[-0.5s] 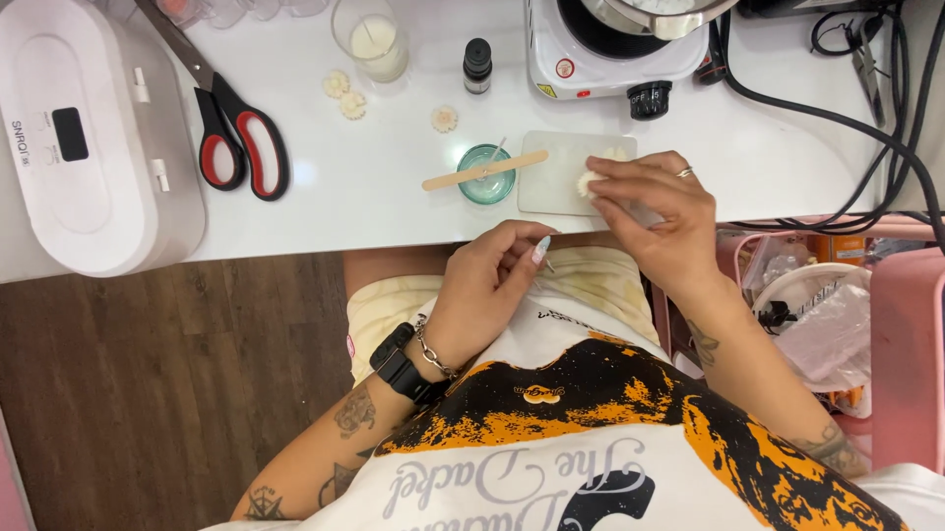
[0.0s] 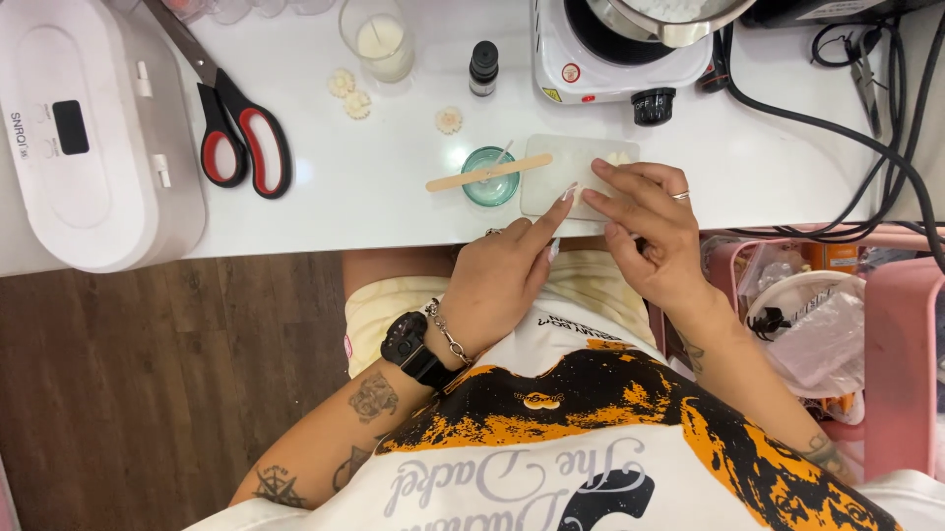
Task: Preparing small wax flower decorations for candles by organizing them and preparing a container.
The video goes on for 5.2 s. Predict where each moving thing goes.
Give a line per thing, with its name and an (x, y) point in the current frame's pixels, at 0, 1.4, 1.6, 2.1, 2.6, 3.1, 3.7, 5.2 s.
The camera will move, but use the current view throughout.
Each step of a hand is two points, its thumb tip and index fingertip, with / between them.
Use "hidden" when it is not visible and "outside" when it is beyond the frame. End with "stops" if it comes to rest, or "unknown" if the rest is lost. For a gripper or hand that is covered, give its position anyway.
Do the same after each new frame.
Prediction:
small cream wax flower: (449, 119) (449, 119) (449, 119) (449, 119) (449, 119) (449, 136) (469, 216) (597, 170)
left hand: (549, 255)/(569, 193) (544, 260)/(570, 197) (547, 260)/(572, 200) (553, 260)/(565, 201) (387, 182)/(384, 167) (451, 155)/(433, 126) (467, 237)/(455, 205) (551, 271)/(584, 230)
right hand: (609, 226)/(585, 197) (589, 228)/(585, 187) (594, 226)/(590, 189) (586, 232)/(586, 190) (604, 225)/(600, 188) (608, 228)/(606, 194) (641, 212)/(636, 191) (590, 191)/(603, 158)

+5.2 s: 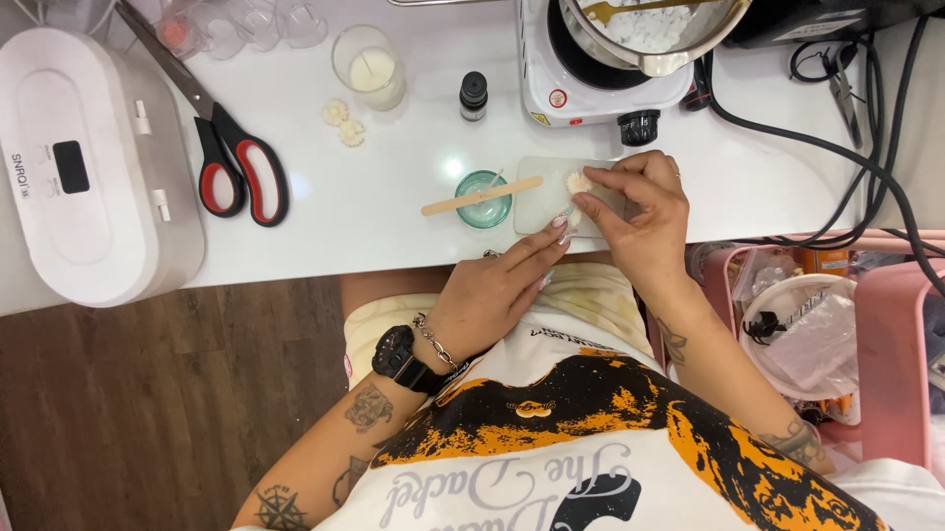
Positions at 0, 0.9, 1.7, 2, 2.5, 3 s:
left hand: (539, 282)/(569, 241) (536, 285)/(566, 244) (510, 283)/(538, 250) stops

